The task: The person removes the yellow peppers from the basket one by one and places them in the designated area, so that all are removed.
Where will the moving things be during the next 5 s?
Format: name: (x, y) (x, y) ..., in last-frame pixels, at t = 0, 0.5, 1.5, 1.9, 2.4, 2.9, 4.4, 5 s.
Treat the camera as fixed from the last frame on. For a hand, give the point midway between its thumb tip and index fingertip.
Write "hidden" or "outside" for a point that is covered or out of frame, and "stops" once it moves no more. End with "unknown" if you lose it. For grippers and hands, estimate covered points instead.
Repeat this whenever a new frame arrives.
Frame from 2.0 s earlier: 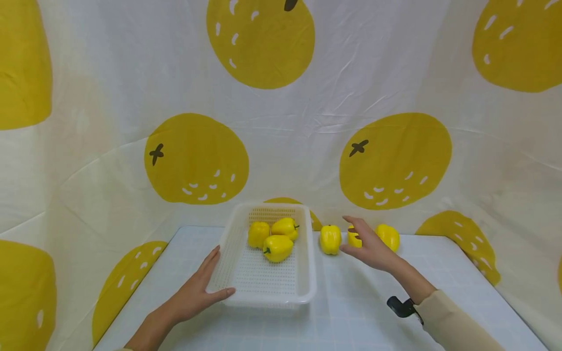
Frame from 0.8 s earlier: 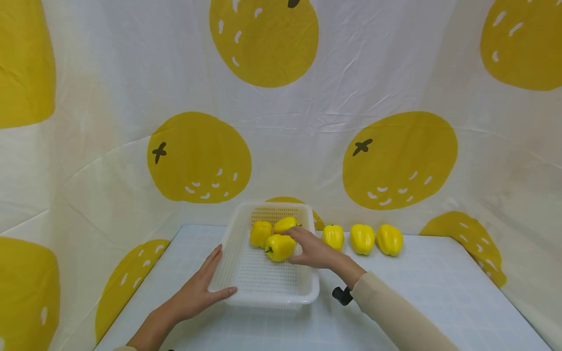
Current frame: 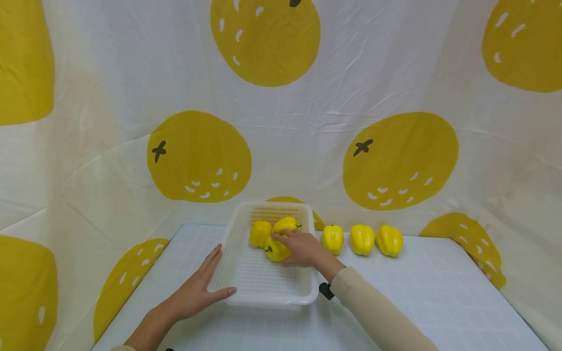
yellow bell pepper: (278, 249) (282, 252) (277, 241) (280, 234) (294, 228) (311, 236) (337, 277) (338, 279)
right hand: (275, 252) (276, 254) (276, 240) (280, 230) (294, 222) (312, 228) (339, 266) (340, 266)

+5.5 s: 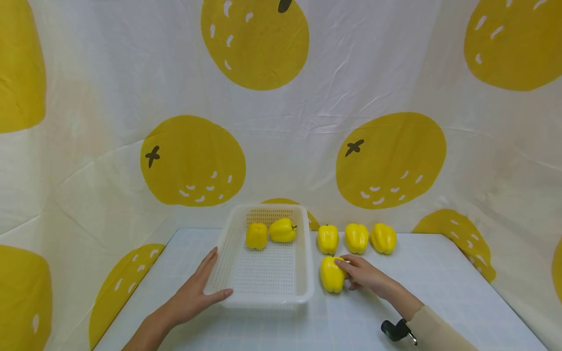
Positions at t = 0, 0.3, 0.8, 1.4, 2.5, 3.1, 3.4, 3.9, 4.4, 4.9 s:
yellow bell pepper: (256, 236) (256, 236) (256, 236) (256, 236) (256, 236) (256, 236) (254, 236) (253, 239) (255, 243) (258, 249)
right hand: (335, 264) (338, 264) (343, 258) (320, 243) (260, 231) (251, 228) (249, 231) (249, 232) (252, 239) (255, 244)

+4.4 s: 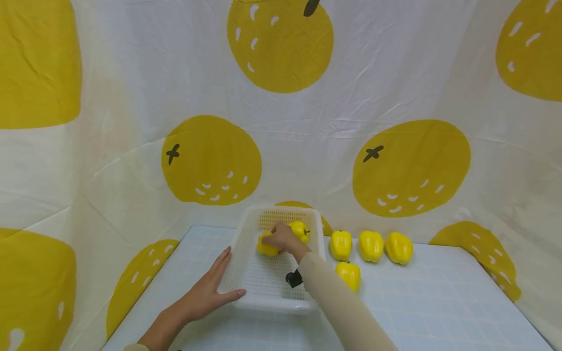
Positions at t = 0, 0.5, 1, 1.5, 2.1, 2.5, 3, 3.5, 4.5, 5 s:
yellow bell pepper: (269, 245) (271, 250) (270, 252) (269, 248) (277, 249) (289, 253) (309, 251) (332, 251) (372, 255) (379, 267)
right hand: (265, 240) (268, 246) (266, 249) (267, 246) (276, 249) (288, 251) (308, 249) (332, 250) (373, 255) (382, 266)

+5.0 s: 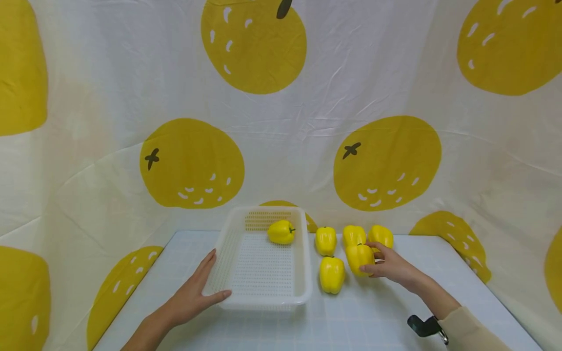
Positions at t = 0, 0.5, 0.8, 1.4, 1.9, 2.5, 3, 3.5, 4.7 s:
yellow bell pepper: (360, 259) (362, 273) stops
yellow bell pepper: (281, 232) (281, 232) (281, 232) (281, 232) (281, 232) (281, 232) (281, 232) (281, 232) (255, 236)
right hand: (364, 258) (365, 271) (367, 271) (370, 272) (373, 258) (343, 250) (307, 241) (285, 236) (258, 231)

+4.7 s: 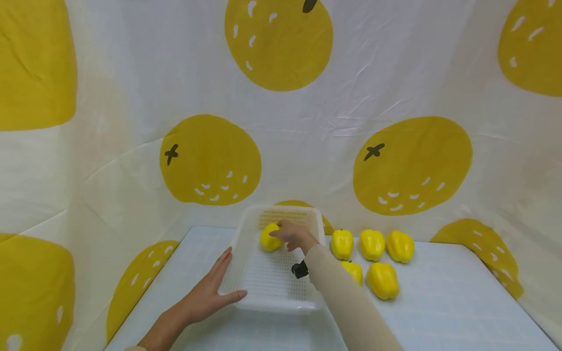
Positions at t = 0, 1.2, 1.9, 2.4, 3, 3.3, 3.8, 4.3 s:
yellow bell pepper: (271, 237) (257, 239) (277, 246) (302, 252) (334, 253) (357, 253) (394, 255) (420, 267)
right hand: (273, 231) (256, 232) (276, 238) (303, 244) (337, 245) (358, 246) (399, 249) (427, 261)

